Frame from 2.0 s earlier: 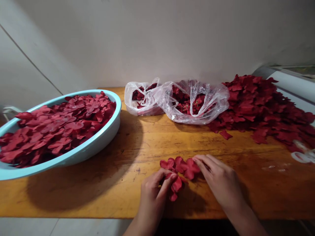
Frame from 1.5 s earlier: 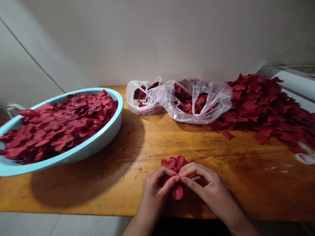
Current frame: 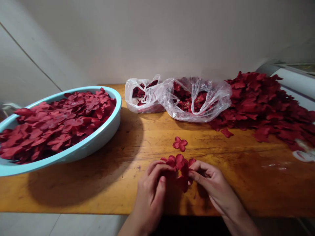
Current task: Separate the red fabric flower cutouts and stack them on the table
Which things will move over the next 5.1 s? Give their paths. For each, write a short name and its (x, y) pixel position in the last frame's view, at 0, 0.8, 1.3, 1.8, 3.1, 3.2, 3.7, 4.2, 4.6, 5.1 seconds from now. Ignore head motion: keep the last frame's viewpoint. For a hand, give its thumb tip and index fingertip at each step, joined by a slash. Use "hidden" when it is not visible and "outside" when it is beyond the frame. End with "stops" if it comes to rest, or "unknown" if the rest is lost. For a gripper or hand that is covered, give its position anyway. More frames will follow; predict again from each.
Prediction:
stack of red fabric flower cutouts: (183, 176) (180, 176) (189, 167) (178, 174) (174, 181) (174, 181) (172, 180) (182, 181) (173, 187) (172, 188)
left hand: (165, 176)/(174, 175) (172, 171)/(176, 177) (174, 179)/(162, 151) (174, 171)/(173, 177) (172, 170)/(175, 176) (174, 170)/(175, 179) (171, 167)/(173, 179) (178, 173)/(180, 178) (174, 172)/(168, 187) (174, 173)/(168, 186)
right hand: (187, 172)/(190, 178) (188, 165)/(188, 168) (195, 163)/(198, 154) (182, 175)/(185, 168) (179, 176)/(178, 171) (180, 174)/(179, 173) (197, 159)/(197, 152) (187, 165)/(186, 164) (182, 178)/(179, 169) (188, 171)/(184, 160)

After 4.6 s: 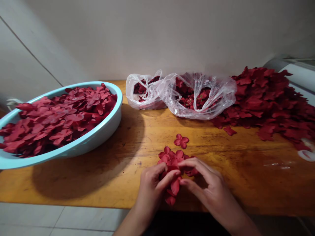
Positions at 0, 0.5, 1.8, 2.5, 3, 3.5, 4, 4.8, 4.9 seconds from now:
stack of red fabric flower cutouts: (173, 184) (172, 185) (175, 181) (178, 177) (171, 185) (176, 176) (175, 180) (175, 180) (178, 180)
left hand: (175, 169)/(169, 184) (175, 170)/(169, 183) (174, 170)/(175, 170) (175, 171)/(178, 165) (174, 169)/(170, 179) (175, 167)/(178, 167) (178, 167)/(172, 181) (175, 164)/(170, 178) (177, 164)/(174, 174)
right hand: (183, 175)/(180, 166) (189, 168)/(185, 157) (190, 159)/(191, 156) (184, 165)/(184, 165) (178, 178)/(177, 171) (193, 158)/(193, 152) (182, 172)/(180, 171) (189, 164)/(189, 151) (184, 169)/(182, 161)

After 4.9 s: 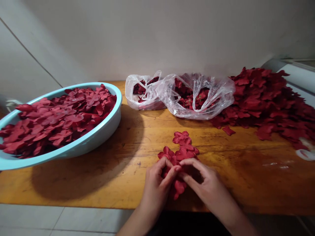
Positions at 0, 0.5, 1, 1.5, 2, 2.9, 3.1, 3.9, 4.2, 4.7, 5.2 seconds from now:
stack of red fabric flower cutouts: (178, 180) (172, 171) (168, 176) (181, 173) (180, 174) (170, 179) (182, 174) (176, 175) (174, 169) (172, 170) (182, 161)
left hand: (177, 164)/(174, 174) (174, 164)/(174, 165) (169, 160)/(167, 164) (177, 167)/(179, 166) (178, 167)/(178, 172) (173, 166)/(169, 173) (176, 169)/(173, 176) (177, 165)/(166, 176) (172, 158)/(171, 168) (170, 157)/(172, 158) (157, 149)/(160, 150)
right hand: (183, 169)/(181, 162) (177, 178)/(176, 172) (190, 160)/(194, 147) (184, 166)/(183, 170) (191, 163)/(191, 150) (196, 156)/(197, 146) (188, 165)/(187, 161) (184, 166)/(181, 160) (192, 156)/(193, 147) (173, 191)/(174, 164) (194, 161)/(193, 161)

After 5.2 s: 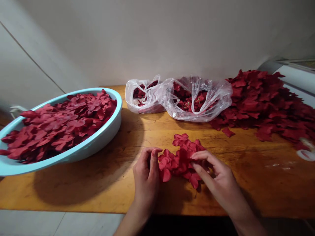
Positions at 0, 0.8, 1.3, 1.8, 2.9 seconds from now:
stack of red fabric flower cutouts: (181, 164) (186, 161) (186, 160) (184, 160) (186, 162)
left hand: (156, 152)/(160, 153) (170, 160)/(166, 144) (168, 158)/(167, 167) (168, 157)/(170, 167) unknown
right hand: (193, 164)/(192, 163) (197, 163)/(201, 154) (204, 160)/(205, 153) (193, 159)/(195, 149) (192, 157)/(188, 141)

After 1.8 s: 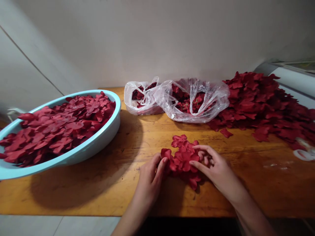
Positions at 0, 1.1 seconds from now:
right hand: (192, 160)/(194, 150) (191, 158)/(187, 142)

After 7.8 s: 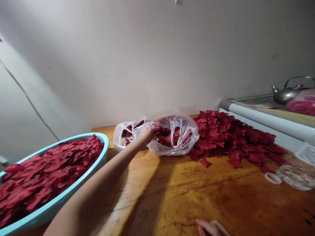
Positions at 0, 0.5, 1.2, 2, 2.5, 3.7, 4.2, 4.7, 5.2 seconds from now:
small clump of red fabric flower cutouts: (156, 130) (172, 152) (223, 181) (230, 182) (181, 198) (158, 215) (156, 214) (148, 212) (150, 209)
left hand: (160, 134)/(160, 130) (179, 151)/(179, 155) (224, 187)/(222, 181) (229, 186)/(228, 180) (188, 198)/(190, 201) (163, 215)/(153, 229) (160, 211)/(159, 223) (160, 210)/(146, 222) (156, 205)/(152, 218)

